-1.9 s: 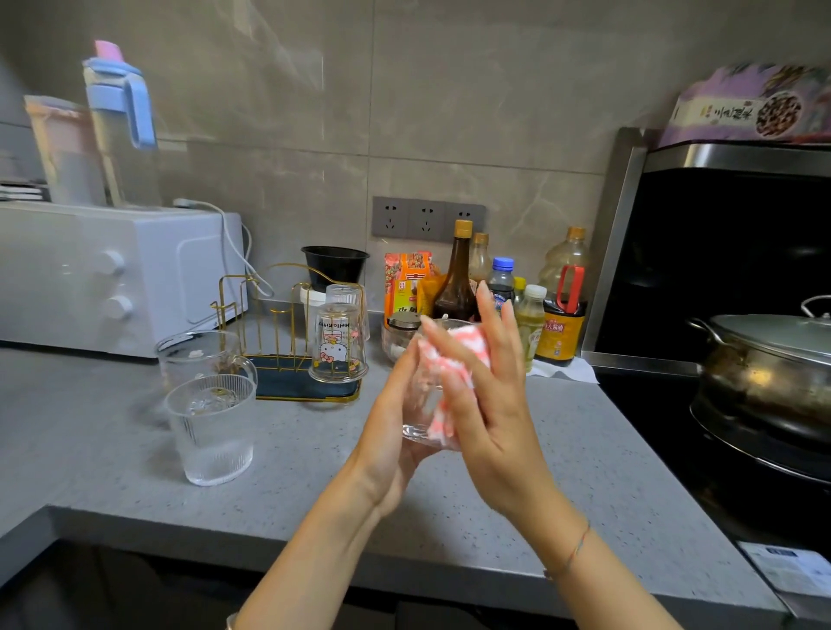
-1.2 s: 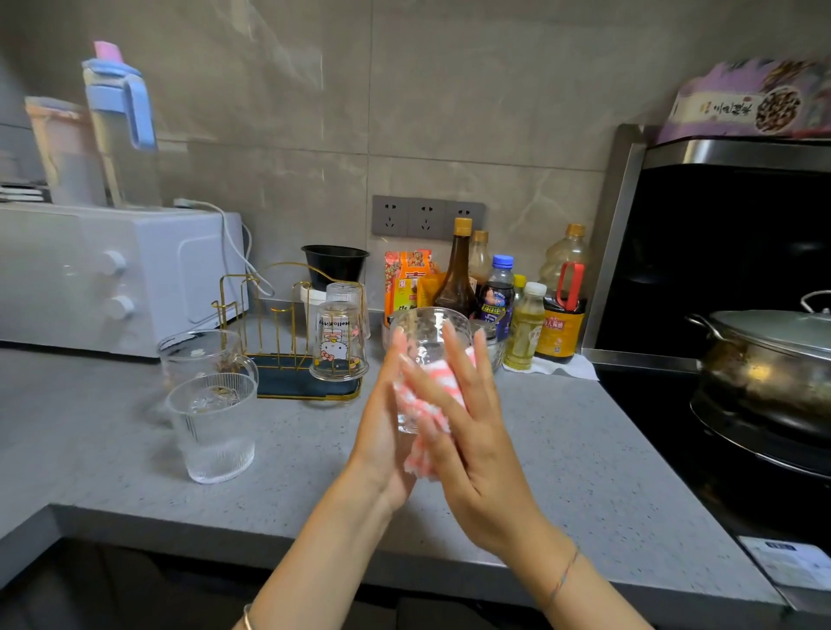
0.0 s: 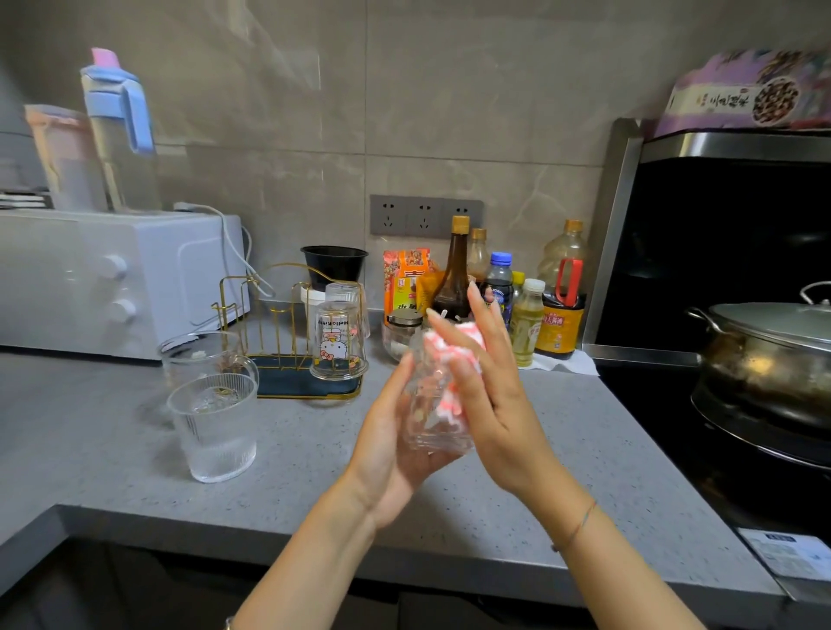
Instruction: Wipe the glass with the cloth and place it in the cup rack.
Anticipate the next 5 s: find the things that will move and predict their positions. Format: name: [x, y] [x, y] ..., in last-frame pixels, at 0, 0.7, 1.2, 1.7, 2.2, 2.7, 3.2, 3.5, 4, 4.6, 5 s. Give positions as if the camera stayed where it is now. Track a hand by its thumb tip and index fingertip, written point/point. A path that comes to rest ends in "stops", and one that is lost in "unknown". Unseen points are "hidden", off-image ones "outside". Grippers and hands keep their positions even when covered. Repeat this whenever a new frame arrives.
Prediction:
clear curvy glass with white lettering: [439, 392] [433, 376] [437, 400] [432, 378] [432, 398] [431, 380] [432, 389] [436, 378] [452, 397] [442, 388] [452, 397]
pink and white striped cloth: [453, 368] [430, 417] [452, 373] [432, 412] [448, 378] [431, 408] [455, 391] [439, 422] [478, 359] [445, 400] [469, 380]
left hand: [416, 352]/[463, 357] [405, 351]/[466, 362] [427, 358]/[467, 362] [407, 349]/[471, 366] [418, 362]/[465, 361] [412, 356]/[473, 361] [413, 348]/[473, 365] [400, 341]/[479, 364] [441, 353]/[491, 367] [424, 353]/[483, 361] [438, 356]/[475, 362]
right hand: [456, 350]/[432, 308] [427, 419]/[406, 361] [454, 358]/[441, 308] [434, 397]/[421, 339] [457, 360]/[444, 307] [435, 391]/[419, 336] [453, 377]/[455, 317] [438, 415]/[438, 347] [472, 344]/[461, 298] [445, 389]/[433, 333] [465, 370]/[467, 317]

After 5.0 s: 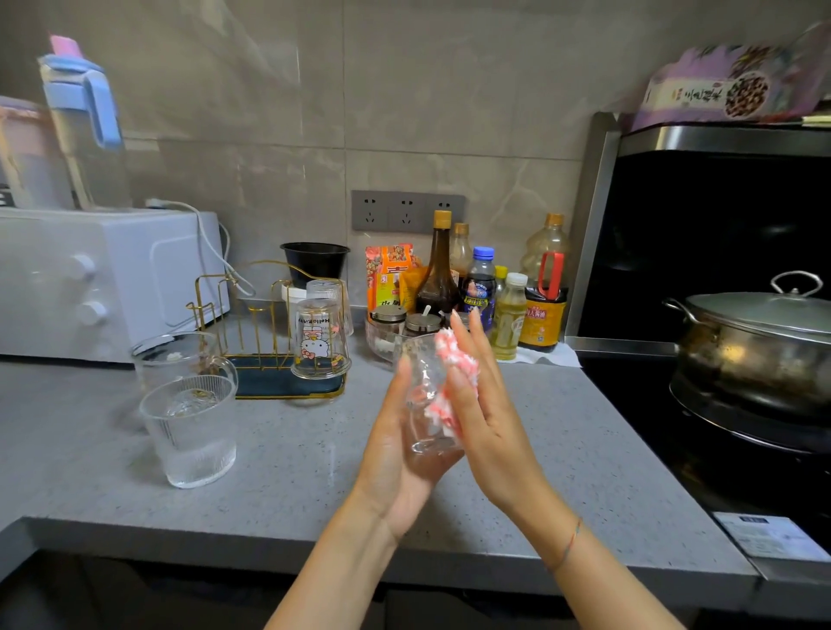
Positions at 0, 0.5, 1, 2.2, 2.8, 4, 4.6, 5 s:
clear curvy glass with white lettering: [434, 394] [428, 387] [450, 419] [450, 443] [442, 433] [451, 426] stops
pink and white striped cloth: [451, 377] [429, 402] [460, 355] [462, 433] [453, 429] [461, 417] stops
left hand: [418, 353]/[457, 358] [408, 357]/[467, 370] [432, 378]/[478, 409] [404, 382]/[460, 432] [411, 407]/[413, 410] [427, 392]/[426, 384] [414, 375]/[437, 395] [427, 394]/[426, 388]
right hand: [446, 367]/[448, 313] [431, 392]/[420, 330] [445, 321]/[419, 326] [449, 469]/[435, 449] [415, 482]/[408, 431] [429, 459]/[417, 413] [425, 466]/[424, 414] [432, 483]/[416, 415]

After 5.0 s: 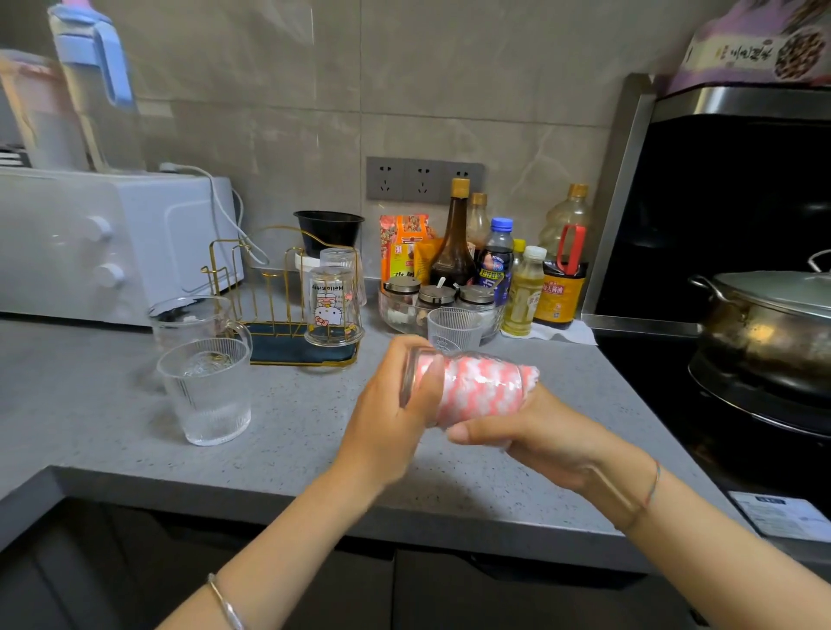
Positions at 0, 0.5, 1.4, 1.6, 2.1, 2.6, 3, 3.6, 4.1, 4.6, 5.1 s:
clear curvy glass with white lettering: [465, 390] [469, 382] [472, 377] [472, 363] [470, 377] [465, 363] [460, 376] [459, 365] [462, 370] [462, 373] [475, 386]
pink and white striped cloth: [476, 388] [477, 378] [483, 376] [481, 358] [481, 377] [471, 360] [472, 368] [465, 361] [475, 371] [474, 368] [479, 385]
left hand: [443, 358]/[441, 354] [424, 336]/[454, 364] [444, 345]/[448, 307] [420, 315]/[452, 339] [445, 339]/[446, 321] [400, 310]/[462, 344] [423, 323]/[437, 339] [413, 313]/[449, 352] [454, 359]/[441, 317] [426, 322]/[438, 334] [475, 422]/[459, 333]
right hand: [445, 447]/[431, 380] [444, 412]/[440, 376] [467, 362]/[439, 352] [454, 377]/[444, 355] [451, 384]/[441, 348] [442, 378]/[434, 363] [431, 418]/[425, 368] [431, 385]/[420, 358] [463, 356]/[439, 340] [434, 390]/[427, 370] [465, 354]/[454, 355]

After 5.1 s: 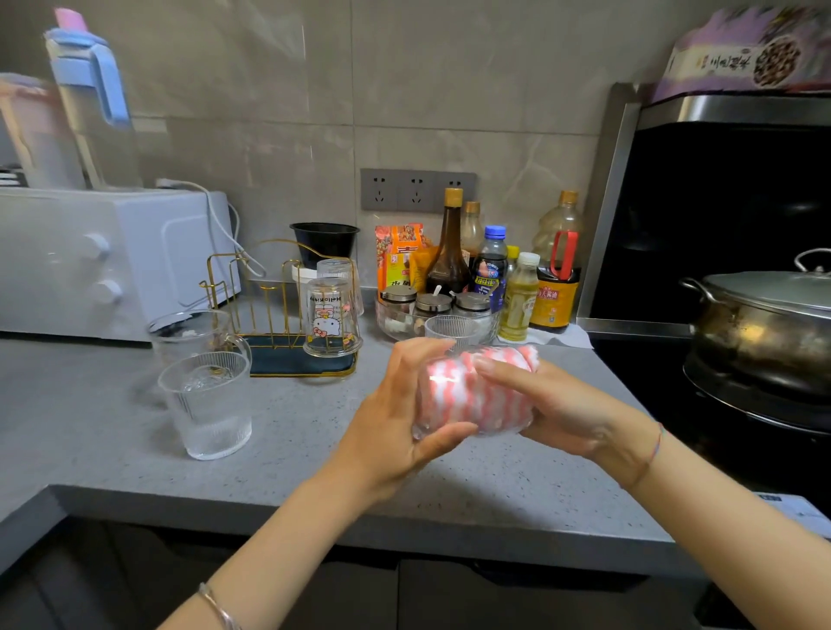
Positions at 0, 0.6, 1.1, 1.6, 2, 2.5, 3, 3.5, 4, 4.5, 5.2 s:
clear curvy glass with white lettering: [473, 392] [456, 440] [438, 412] [440, 391] [440, 379] [430, 365] [420, 388] [430, 417] [443, 406] [451, 401] [439, 375]
pink and white striped cloth: [476, 391] [472, 423] [513, 355] [464, 390] [464, 382] [470, 379] [527, 348] [455, 381] [468, 363] [489, 368] [486, 356]
left hand: [473, 428]/[456, 341] [462, 399]/[478, 431] [464, 374]/[449, 354] [425, 334]/[491, 379] [416, 323]/[480, 360] [393, 316]/[460, 354] [404, 363]/[434, 361] [426, 377]/[440, 370] [490, 429]/[459, 368] [461, 399]/[485, 389] [422, 338]/[484, 365]
right hand: [461, 361]/[451, 362] [467, 461]/[425, 422] [513, 327]/[498, 337] [458, 427]/[439, 368] [461, 412]/[435, 361] [464, 408]/[441, 357] [539, 306]/[512, 305] [445, 327]/[427, 371] [446, 318]/[458, 366] [469, 317]/[471, 365] [474, 299]/[471, 349]

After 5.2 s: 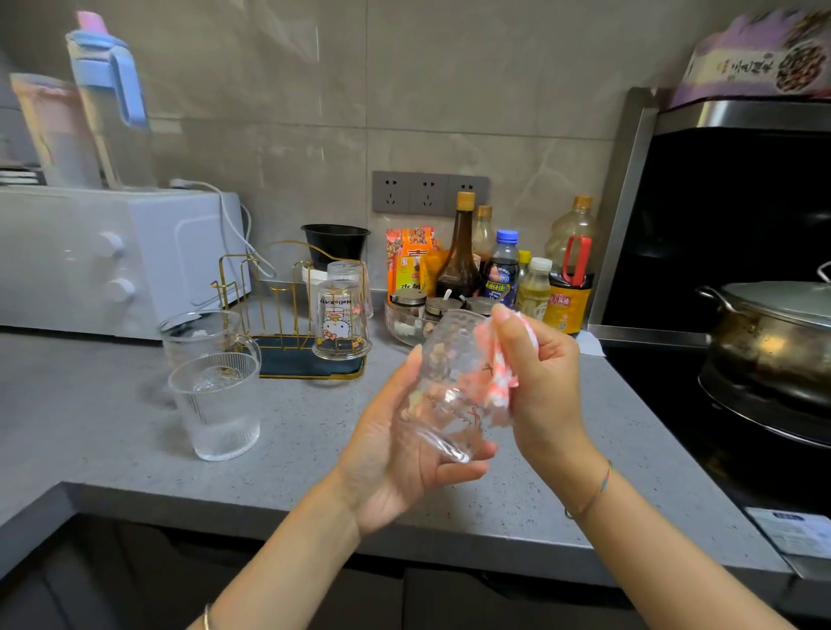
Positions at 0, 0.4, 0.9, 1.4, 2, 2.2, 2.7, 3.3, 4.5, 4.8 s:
clear curvy glass with white lettering: [452, 384] [448, 385] [445, 376] [440, 378] [450, 367] [443, 371] [441, 356] [449, 376] [380, 376] [334, 339]
pink and white striped cloth: [501, 366] [489, 355] [493, 362] [476, 349] [489, 342] [482, 342] [486, 338] [489, 348] [465, 445] [465, 445]
left hand: [436, 346]/[498, 374] [480, 390]/[454, 330] [418, 340]/[485, 351] [459, 384]/[446, 339] [442, 351]/[456, 332] [471, 392]/[440, 324] [405, 324]/[476, 350] [448, 366]/[457, 335] [364, 369]/[366, 357] [330, 332]/[295, 333]
right hand: [489, 308]/[485, 358] [477, 301]/[476, 354] [489, 291]/[493, 357] [467, 289]/[465, 342] [483, 285]/[472, 325] [478, 289]/[471, 338] [490, 275]/[478, 337] [483, 288]/[483, 348] [421, 387]/[420, 393] [364, 355]/[359, 362]

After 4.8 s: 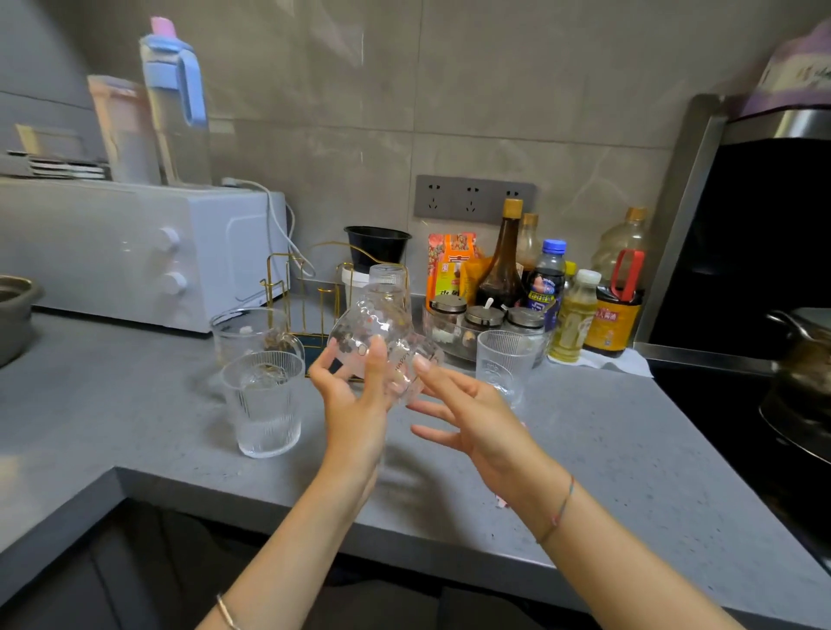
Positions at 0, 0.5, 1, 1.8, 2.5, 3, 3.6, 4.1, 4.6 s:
clear curvy glass with white lettering: [383, 343] [351, 283] [324, 278] [324, 311] stops
pink and white striped cloth: [504, 491] [504, 491] [504, 491] [504, 491] [504, 491] [504, 491] [498, 460] [512, 447] [531, 385]
ribbed clear glass: [264, 404] [264, 404] [264, 404] [264, 404] [264, 404] [264, 392] [429, 399] [444, 410] [446, 415]
left hand: [384, 336]/[344, 334] [292, 305]/[283, 301] [285, 321]/[276, 314] [285, 319]/[277, 319] [251, 327]/[227, 300] [303, 413]/[233, 368] [466, 408]/[426, 374] [459, 403]/[442, 390] [416, 396]/[451, 397]
right hand: [417, 362]/[407, 368] [354, 274]/[387, 248] [312, 270]/[334, 235] [302, 293]/[330, 278] [311, 296]/[322, 272] [390, 358]/[389, 329] [476, 454]/[509, 446] [510, 430]/[523, 459] [543, 374]/[535, 370]

